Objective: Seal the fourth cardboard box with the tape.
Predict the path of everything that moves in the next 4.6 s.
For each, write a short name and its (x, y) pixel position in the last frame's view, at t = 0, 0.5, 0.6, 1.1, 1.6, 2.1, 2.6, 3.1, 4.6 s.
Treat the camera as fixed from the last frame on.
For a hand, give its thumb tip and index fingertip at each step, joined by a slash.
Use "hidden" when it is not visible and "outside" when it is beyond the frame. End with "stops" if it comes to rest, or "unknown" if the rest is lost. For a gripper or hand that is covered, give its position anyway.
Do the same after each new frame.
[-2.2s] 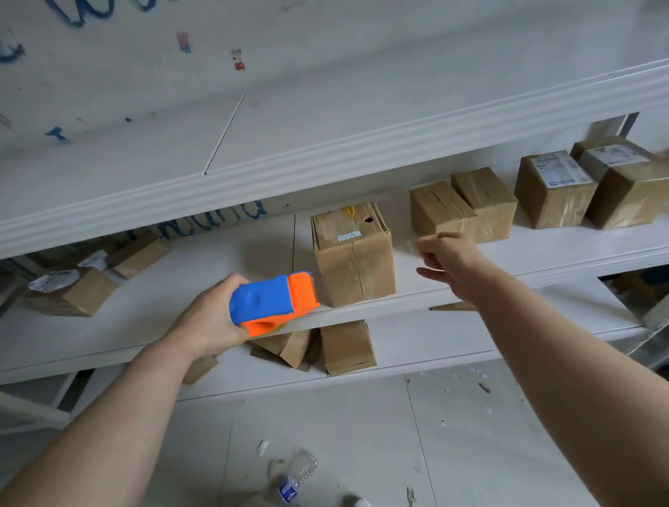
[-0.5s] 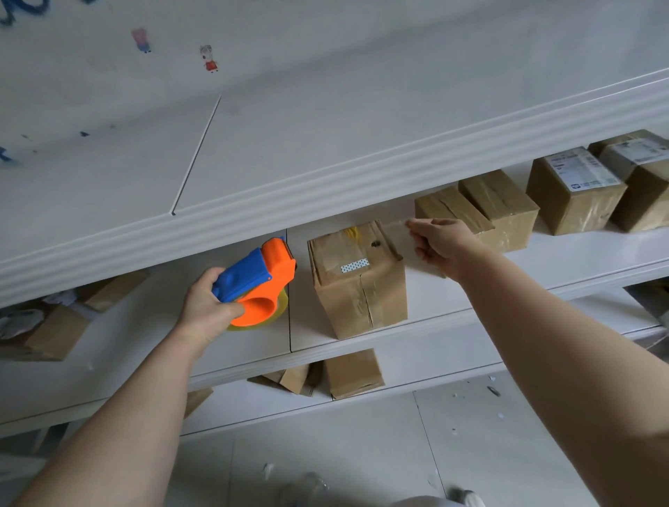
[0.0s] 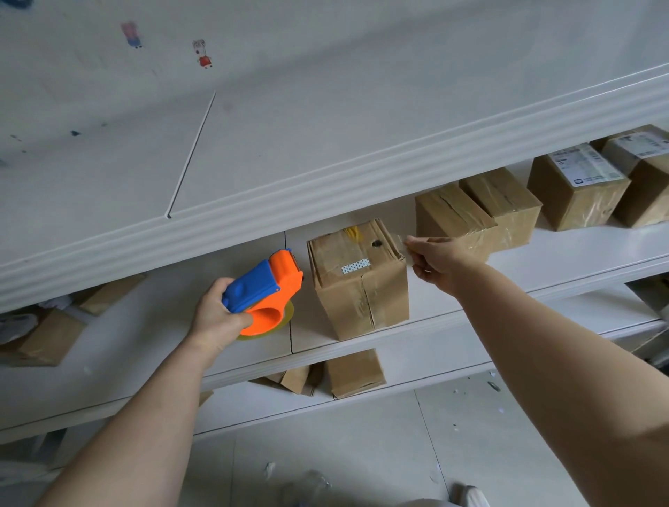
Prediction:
orange and blue tape dispenser: (262, 295) (276, 300) (276, 300) (283, 307) (284, 316) (250, 303) (295, 294) (293, 300) (280, 329)
cardboard box with yellow mark and label: (359, 278) (359, 278) (359, 278) (357, 292) (361, 290) (341, 280) (373, 305) (374, 313) (379, 308)
left hand: (247, 322)/(245, 294) (265, 328)/(260, 304) (265, 328)/(259, 305) (269, 336)/(266, 308) (275, 349)/(266, 325) (235, 331)/(228, 302) (264, 313)/(266, 274) (259, 320)/(265, 276) (250, 346)/(247, 317)
right hand: (403, 242)/(405, 247) (389, 248)/(392, 241) (389, 252)/(393, 244) (350, 300)/(317, 228) (343, 318)/(313, 246) (359, 301)/(354, 225) (403, 331)/(401, 231) (384, 335)/(355, 251) (344, 364)/(331, 275)

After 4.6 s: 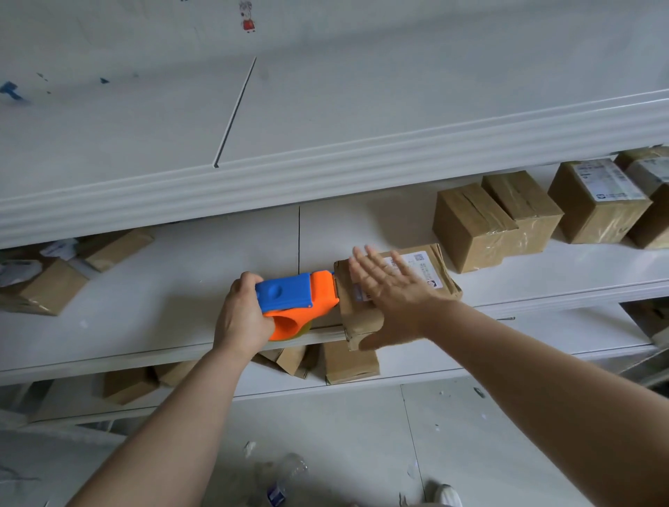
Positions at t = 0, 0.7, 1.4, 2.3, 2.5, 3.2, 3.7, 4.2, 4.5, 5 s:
orange and blue tape dispenser: (294, 303) (288, 293) (336, 254) (284, 266) (288, 267) (298, 265) (277, 276) (284, 264) (350, 257) (266, 258)
cardboard box with yellow mark and label: (396, 293) (393, 294) (395, 296) (391, 284) (394, 286) (400, 289) (405, 288) (370, 280) (367, 300) (367, 292)
left hand: (263, 315)/(263, 287) (255, 301)/(259, 266) (297, 262)/(304, 218) (251, 276)/(248, 248) (254, 278)/(253, 252) (261, 272)/(257, 247) (245, 284)/(241, 259) (252, 276)/(248, 249) (308, 255)/(306, 215) (228, 262)/(217, 237)
right hand: (357, 343)/(353, 255) (354, 320)/(346, 235) (377, 303)/(385, 201) (412, 305)/(409, 227) (414, 305)/(412, 222) (357, 321)/(364, 226) (359, 308)/(360, 222) (357, 294)/(347, 215) (396, 311)/(393, 239) (395, 310)/(393, 231)

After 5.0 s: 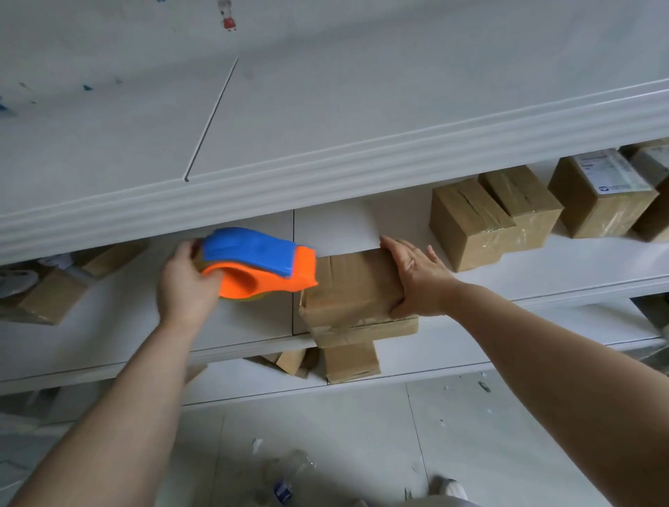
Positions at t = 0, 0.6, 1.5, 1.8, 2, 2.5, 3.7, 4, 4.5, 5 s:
orange and blue tape dispenser: (255, 264) (243, 293) (252, 292) (250, 259) (293, 244) (263, 249) (265, 273) (273, 274) stops
cardboard box with yellow mark and label: (359, 296) (357, 295) (365, 294) (341, 278) (347, 281) (371, 282) (368, 286) (369, 285) (373, 280) (375, 282)
left hand: (216, 271)/(204, 245) (204, 303)/(200, 285) (212, 301)/(209, 281) (211, 272)/(203, 244) (254, 254)/(243, 222) (232, 250)/(226, 232) (237, 279)/(236, 252) (245, 278)/(243, 253) (247, 281)/(246, 254) (249, 282)/(246, 254)
right hand: (387, 314)/(384, 233) (389, 315)/(379, 235) (311, 329)/(293, 254) (310, 294)/(308, 206) (357, 295)/(365, 213) (376, 299)/(383, 204) (322, 303)/(324, 225) (335, 298)/(354, 215) (376, 281)/(395, 242) (333, 298)/(339, 236)

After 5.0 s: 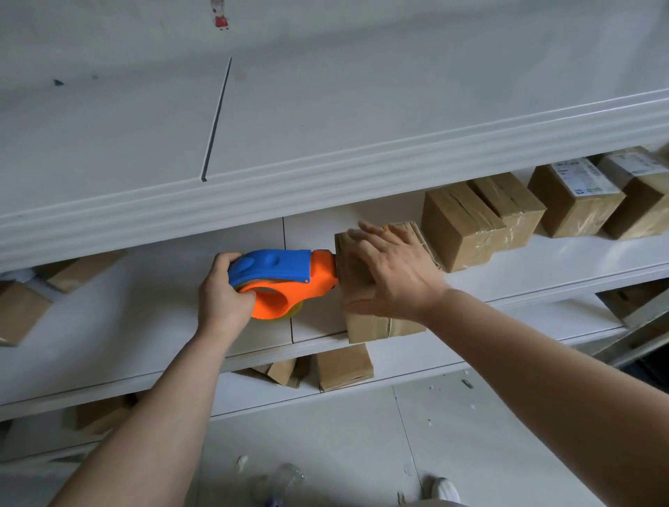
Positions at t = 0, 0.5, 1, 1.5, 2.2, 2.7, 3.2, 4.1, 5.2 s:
orange and blue tape dispenser: (278, 280) (237, 297) (262, 301) (225, 269) (247, 298) stops
cardboard box with yellow mark and label: (385, 284) (386, 282) (390, 283) (383, 283) (368, 282) (375, 281) (372, 267) (368, 283) (396, 240)
left hand: (250, 289)/(246, 260) (202, 306)/(219, 261) (232, 279)/(254, 253) (216, 290)/(198, 262) (247, 323)/(239, 283) (349, 273)/(328, 247) (312, 258)/(315, 271) (328, 296)/(312, 282) (392, 273)/(378, 235)
right hand: (344, 302)/(345, 239) (348, 308)/(338, 223) (350, 312)/(340, 227) (343, 308)/(339, 222) (327, 307)/(330, 218) (380, 302)/(406, 221) (395, 277)/(405, 229) (421, 291)/(423, 256) (429, 284)/(437, 247)

